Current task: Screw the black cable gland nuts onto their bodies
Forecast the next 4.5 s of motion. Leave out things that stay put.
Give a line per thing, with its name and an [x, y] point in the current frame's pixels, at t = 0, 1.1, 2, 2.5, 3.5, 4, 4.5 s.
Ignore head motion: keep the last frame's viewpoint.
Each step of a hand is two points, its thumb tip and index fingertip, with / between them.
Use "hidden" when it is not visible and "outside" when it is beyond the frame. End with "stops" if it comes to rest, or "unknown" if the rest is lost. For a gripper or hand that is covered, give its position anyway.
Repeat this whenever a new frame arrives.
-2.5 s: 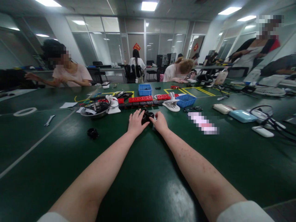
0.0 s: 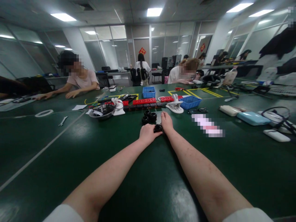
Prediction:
black cable gland: [158, 128] [152, 126] [155, 124] [155, 121] stops
black cable gland: [147, 114] [147, 114] [147, 114] [147, 114] [148, 114] [149, 115] [126, 125]
left hand: [162, 132]/[157, 130] [156, 130]/[154, 127] [137, 116]/[136, 113] [137, 104]/[144, 108] [147, 112]/[148, 112] [149, 114]/[145, 116] [126, 121]/[124, 124]
right hand: [160, 113]/[162, 112] [151, 118]/[152, 124] [155, 130]/[157, 119] [154, 125]/[159, 113] [154, 119]/[158, 112] [159, 113]/[160, 112] [161, 112]/[161, 110]

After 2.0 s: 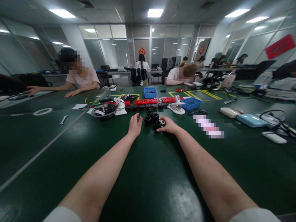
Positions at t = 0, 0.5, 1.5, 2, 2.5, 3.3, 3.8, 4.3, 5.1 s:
black cable gland: [149, 114] [149, 114] [149, 116] [147, 118] [124, 127] [132, 175] [162, 181] [165, 170] [157, 154]
left hand: [140, 116]/[139, 113] [140, 104]/[146, 109] [150, 112]/[150, 113] [151, 115]/[148, 116] [129, 121]/[126, 124] [139, 173]/[140, 171] [170, 184]/[171, 181] [168, 159]/[172, 163] [162, 163]/[158, 153]
right hand: [157, 130]/[159, 120] [156, 125]/[161, 113] [157, 119]/[160, 113] [162, 114]/[162, 112] [164, 113]/[163, 111] [172, 111]/[168, 110] [161, 145]/[155, 137] [162, 140]/[157, 136] [160, 144]/[156, 140]

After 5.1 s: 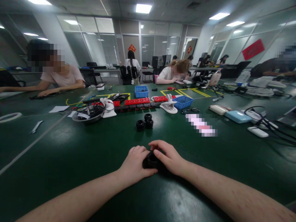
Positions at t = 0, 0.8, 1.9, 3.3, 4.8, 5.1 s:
black cable gland: [151, 162] [148, 164] [149, 170] [148, 166] [150, 165] [151, 164]
left hand: [156, 171]/[151, 159] [152, 168]/[149, 161] [155, 182]/[150, 168] [157, 181]/[155, 159] [156, 178]/[157, 156] [156, 179]/[155, 160]
right hand: [153, 151]/[149, 146] [151, 177]/[148, 173] [158, 178]/[148, 181] [156, 166]/[148, 175] [159, 167]/[147, 164] [150, 166]/[151, 154]

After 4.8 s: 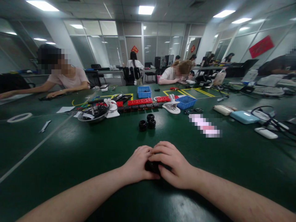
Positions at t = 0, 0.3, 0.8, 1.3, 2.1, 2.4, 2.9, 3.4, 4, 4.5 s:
black cable gland: [153, 165] [154, 164] [153, 165] [153, 166] [153, 166] [153, 164] [157, 164] [161, 166] [162, 162] [162, 163]
left hand: [159, 178]/[160, 156] [159, 179]/[158, 160] [157, 175]/[159, 158] [158, 176]/[161, 157] [158, 176]/[159, 159] [158, 178]/[160, 158] [155, 175]/[161, 146] [160, 171]/[170, 165] [169, 161]/[155, 156] [164, 169]/[171, 160]
right hand: [162, 168]/[149, 163] [153, 166]/[154, 154] [159, 170]/[151, 167] [160, 172]/[148, 170] [157, 168]/[147, 163] [159, 169]/[144, 168] [168, 167]/[155, 148] [162, 177]/[154, 163] [160, 177]/[156, 164] [160, 176]/[152, 162]

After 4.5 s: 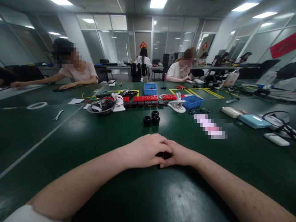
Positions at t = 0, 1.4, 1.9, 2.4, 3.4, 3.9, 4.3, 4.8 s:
black cable gland: [163, 156] [161, 154] [162, 158] [165, 161] stops
left hand: [166, 161]/[173, 154] [171, 165]/[168, 150] [157, 164]/[165, 161] [167, 165]/[158, 155] [161, 170]/[163, 161] [170, 161]/[161, 152] [161, 162]/[173, 166] [166, 167]/[159, 158]
right hand: [160, 168]/[154, 155] [162, 170]/[157, 157] [161, 170]/[157, 158] [164, 175]/[160, 161] [164, 177]/[162, 164] [163, 176]/[156, 161] [163, 175]/[155, 160] [163, 176]/[160, 163]

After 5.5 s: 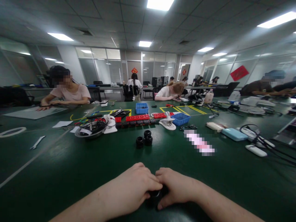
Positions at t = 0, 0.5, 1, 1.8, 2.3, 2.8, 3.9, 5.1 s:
left hand: [153, 199]/[162, 201] [165, 207]/[151, 184] [156, 203]/[161, 192] [170, 208]/[150, 182] [154, 205]/[163, 197] [161, 207]/[156, 189] [149, 201]/[161, 190] [156, 200]/[155, 183]

